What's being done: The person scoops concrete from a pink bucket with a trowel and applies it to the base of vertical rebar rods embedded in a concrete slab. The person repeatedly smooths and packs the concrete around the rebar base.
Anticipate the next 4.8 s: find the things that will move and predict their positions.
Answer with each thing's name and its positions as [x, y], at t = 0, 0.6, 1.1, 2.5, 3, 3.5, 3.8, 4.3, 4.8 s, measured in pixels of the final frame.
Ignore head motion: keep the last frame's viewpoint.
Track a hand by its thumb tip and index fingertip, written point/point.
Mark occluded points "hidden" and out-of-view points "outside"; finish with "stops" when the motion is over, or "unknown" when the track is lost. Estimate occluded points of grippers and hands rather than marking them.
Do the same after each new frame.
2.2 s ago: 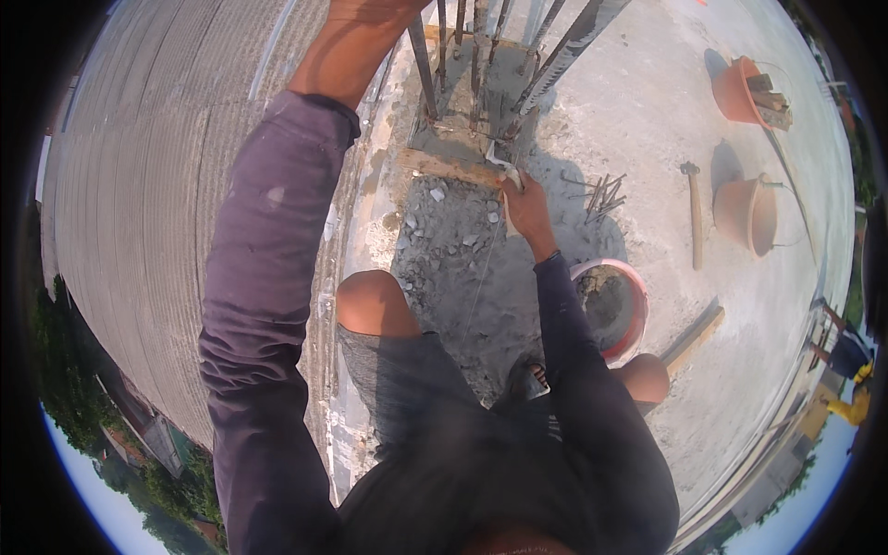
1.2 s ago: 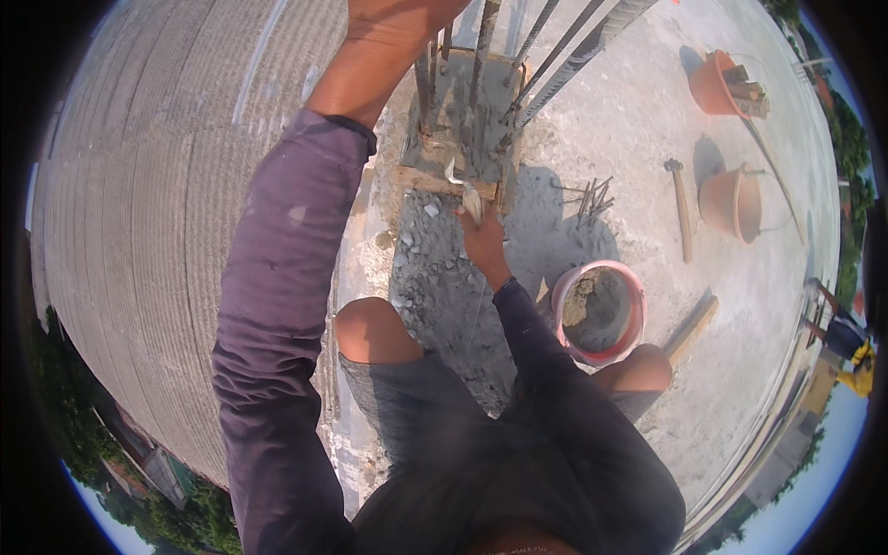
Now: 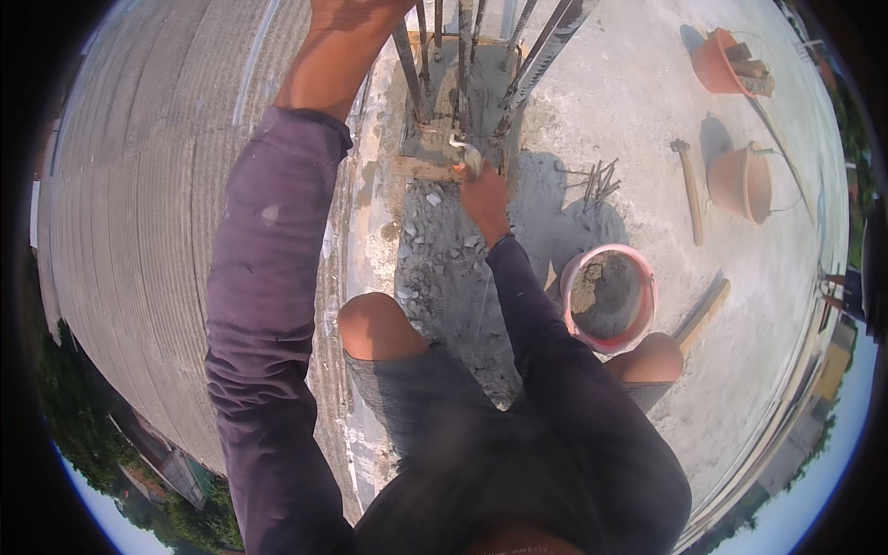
metal trowel with wooden handle: [459, 142] [463, 139] [444, 139] [427, 156] [432, 147] [427, 140] [426, 148] [455, 196] [444, 138]
right hand: [463, 167]/[484, 161] [463, 165]/[482, 160] [455, 163]/[471, 159] [427, 177]/[453, 160] [430, 171]/[454, 157] [428, 161]/[454, 158] [429, 176]/[454, 169] [462, 233]/[483, 219] [450, 175]/[465, 163]

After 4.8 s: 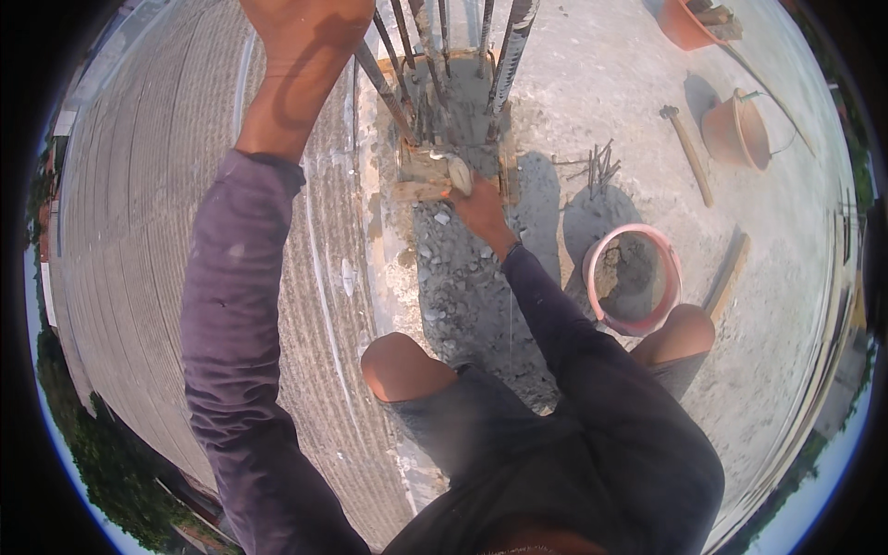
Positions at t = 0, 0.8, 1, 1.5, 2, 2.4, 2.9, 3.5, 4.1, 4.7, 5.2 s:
metal trowel with wooden handle: [438, 157] [491, 195] [481, 179] [594, 239] [702, 280] [712, 306] [690, 334] [650, 299] [652, 321] [527, 158] [546, 116]
left hand: outside outside outside outside outside outside outside outside outside outside [202, 10]/outside
right hand: [452, 191]/[465, 176] [503, 233]/[515, 213] [497, 215]/[504, 202] [608, 284]/[606, 271] [708, 317]/[719, 308] [710, 330]/[724, 330] [688, 354]/[690, 352] [659, 311]/[667, 312] [658, 343]/[667, 345] [516, 172]/[533, 177] [543, 143]/[554, 150]

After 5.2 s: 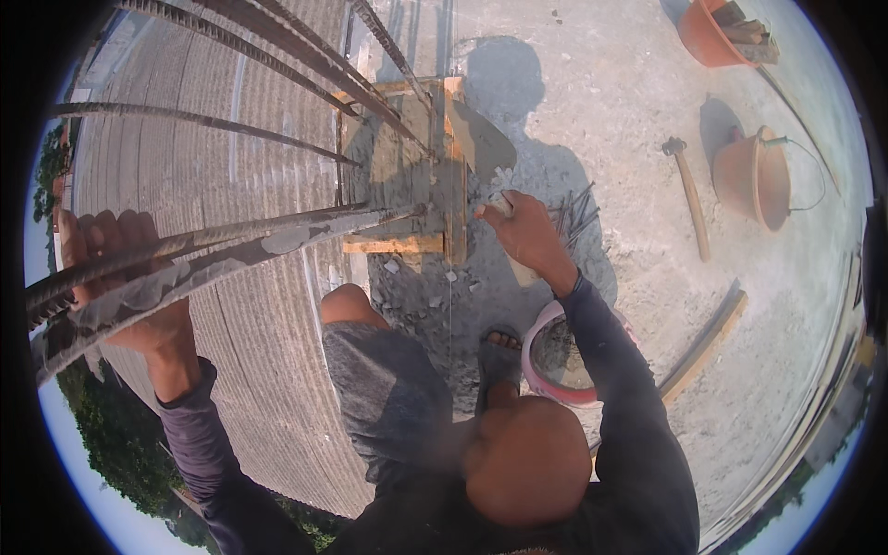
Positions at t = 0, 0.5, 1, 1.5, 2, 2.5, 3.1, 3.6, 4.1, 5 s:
metal trowel with wooden handle: [495, 173] [471, 195] [490, 182] [509, 205] [499, 180] [447, 187] [444, 187] [643, 368] [612, 395] [521, 209]
left hand: [82, 264]/[75, 207] [77, 260]/[77, 203] [75, 267]/[80, 210] [70, 266]/[87, 234] [67, 253]/[81, 224] [71, 248]/[74, 207] [67, 233]/[74, 190] unknown
right hand: [484, 210]/[502, 212] [458, 240]/[479, 238] [476, 231]/[496, 226] [508, 261]/[519, 246] [543, 190]/[533, 180] [491, 184]/[491, 190] [484, 199]/[480, 196] [658, 390]/[671, 387] [614, 421]/[623, 422] [541, 233]/[558, 226]

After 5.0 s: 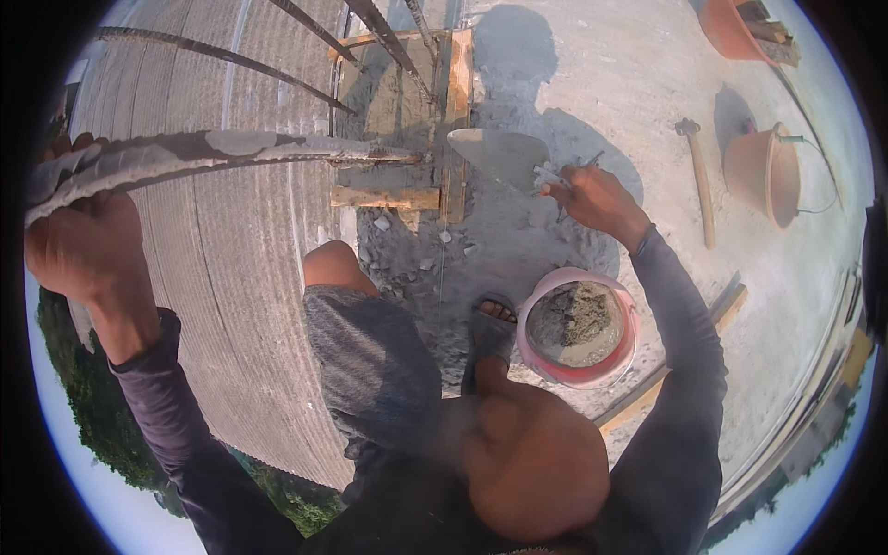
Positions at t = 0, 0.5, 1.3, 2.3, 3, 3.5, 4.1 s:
metal trowel with wooden handle: [527, 165] [491, 143] [498, 70] [466, 91] [503, 46] [510, 23] [497, 36]
right hand: [548, 192]/[566, 187] [498, 146]/[526, 145] [542, 84]/[542, 66] [470, 97]/[507, 100] [530, 53]/[539, 41] [531, 32]/[548, 24] [511, 48]/[529, 42]

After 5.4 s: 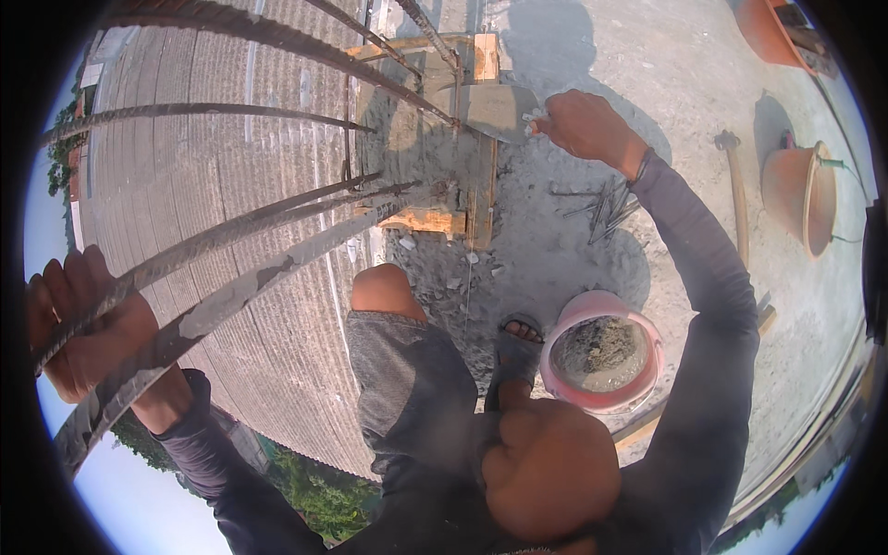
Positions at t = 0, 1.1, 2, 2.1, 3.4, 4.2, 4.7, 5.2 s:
metal trowel with wooden handle: [518, 115] [534, 182] [539, 162] [538, 181] [459, 234] [643, 396] [620, 381] [607, 410]
left hand: [48, 311]/[44, 273] [51, 265]/[61, 237] [53, 248]/[58, 226] [58, 244]/[61, 224] unknown
right hand: [538, 124]/[560, 122] [556, 186]/[584, 183] [578, 185]/[578, 181] [576, 204]/[576, 201] [449, 253]/[466, 250] [629, 431]/[632, 426] [613, 402]/[624, 405] [598, 433]/[596, 437]

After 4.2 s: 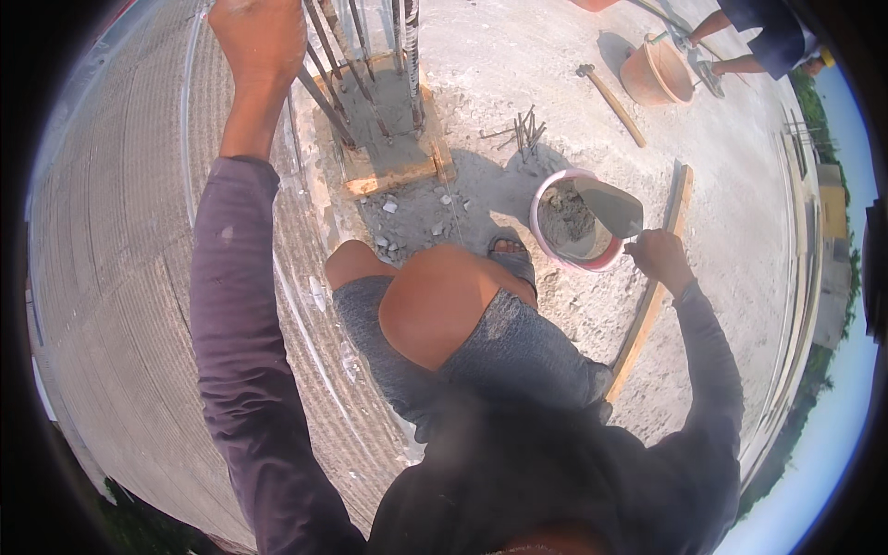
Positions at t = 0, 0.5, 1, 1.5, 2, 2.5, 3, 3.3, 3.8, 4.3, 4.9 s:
metal trowel with wooden handle: [623, 219] [602, 239] [607, 259] [432, 191] [395, 182] [402, 213] [354, 221] [343, 194] [330, 160] [318, 158] [324, 142]
right hand: [633, 251]/[633, 250] [608, 256]/[619, 259] [615, 281]/[616, 289] [450, 196]/[462, 204] [394, 192]/[403, 205] [404, 224]/[422, 235] [350, 225]/[360, 240] [330, 205]/[333, 206] [317, 176]/[316, 176] [314, 181]/[311, 176] [287, 172]/[286, 165]

